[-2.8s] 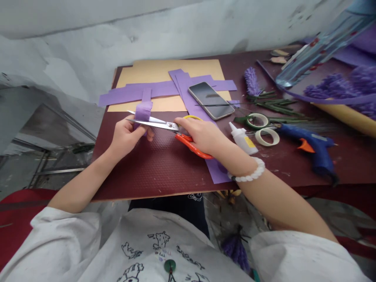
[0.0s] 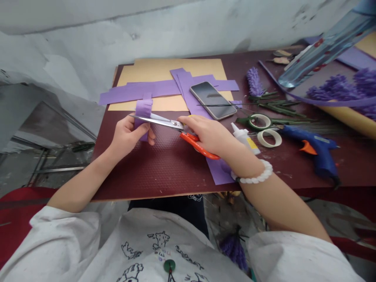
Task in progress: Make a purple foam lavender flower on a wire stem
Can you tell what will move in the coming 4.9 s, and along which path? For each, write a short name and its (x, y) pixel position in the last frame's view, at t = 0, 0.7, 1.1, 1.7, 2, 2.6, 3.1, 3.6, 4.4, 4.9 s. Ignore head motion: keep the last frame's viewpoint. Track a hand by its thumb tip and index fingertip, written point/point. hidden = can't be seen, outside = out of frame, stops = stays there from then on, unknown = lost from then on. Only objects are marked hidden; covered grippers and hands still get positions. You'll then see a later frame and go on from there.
left hand: (154, 124)/(149, 129) (154, 125)/(150, 132) (153, 125)/(150, 133) (154, 123)/(152, 136) (151, 124)/(151, 132) (154, 123)/(151, 131) (152, 124)/(152, 134) (150, 123)/(147, 129) (155, 124)/(152, 133) (150, 121)/(146, 126)

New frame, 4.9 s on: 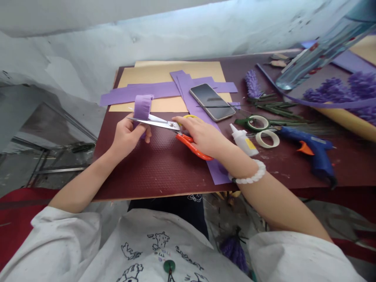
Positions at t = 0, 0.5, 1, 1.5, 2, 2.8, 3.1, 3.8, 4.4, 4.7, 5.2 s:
left hand: (151, 122)/(147, 127) (152, 125)/(151, 133) (150, 125)/(147, 129) (152, 124)/(151, 132) (151, 122)/(147, 129) (146, 124)/(145, 125) (151, 124)/(149, 128) (152, 122)/(149, 128) (151, 127)/(150, 126) (152, 126)/(149, 128) (151, 125)/(149, 129)
right hand: (176, 136)/(172, 122) (180, 135)/(178, 127) (177, 136)/(172, 122) (180, 135)/(177, 128) (177, 136)/(171, 122) (176, 137)/(171, 122) (179, 136)/(175, 125) (178, 136)/(171, 121) (180, 135)/(176, 126) (179, 135)/(176, 126) (181, 135)/(179, 129)

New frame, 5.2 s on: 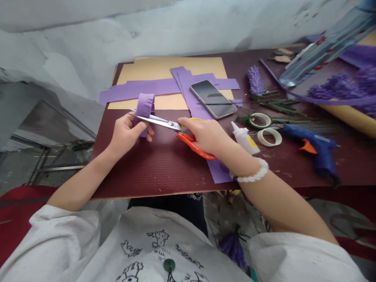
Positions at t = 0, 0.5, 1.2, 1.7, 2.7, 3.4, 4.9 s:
left hand: (150, 122)/(148, 127) (148, 119)/(143, 123) (148, 119)/(142, 121) (148, 120)/(144, 121) (151, 118)/(147, 123) (148, 117)/(145, 120) (148, 122)/(144, 125)
right hand: (180, 133)/(178, 127) (176, 134)/(171, 122) (176, 134)/(174, 123) (177, 134)/(174, 123) (180, 132)/(177, 124) (177, 133)/(175, 123) (179, 134)/(177, 125)

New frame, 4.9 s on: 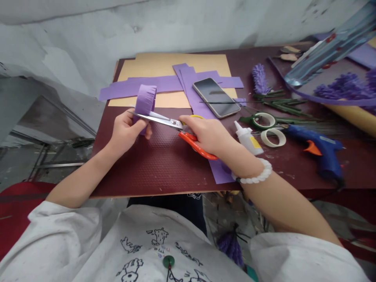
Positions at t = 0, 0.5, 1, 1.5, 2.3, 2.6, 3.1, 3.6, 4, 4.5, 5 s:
right hand: (181, 132)/(179, 124) (179, 133)/(174, 121) (183, 131)/(181, 125) (177, 134)/(173, 119) (180, 132)/(177, 122) (183, 132)/(179, 123) (182, 132)/(180, 124) (181, 132)/(177, 122) (182, 132)/(180, 124) (177, 133)/(173, 121) (180, 133)/(174, 122)

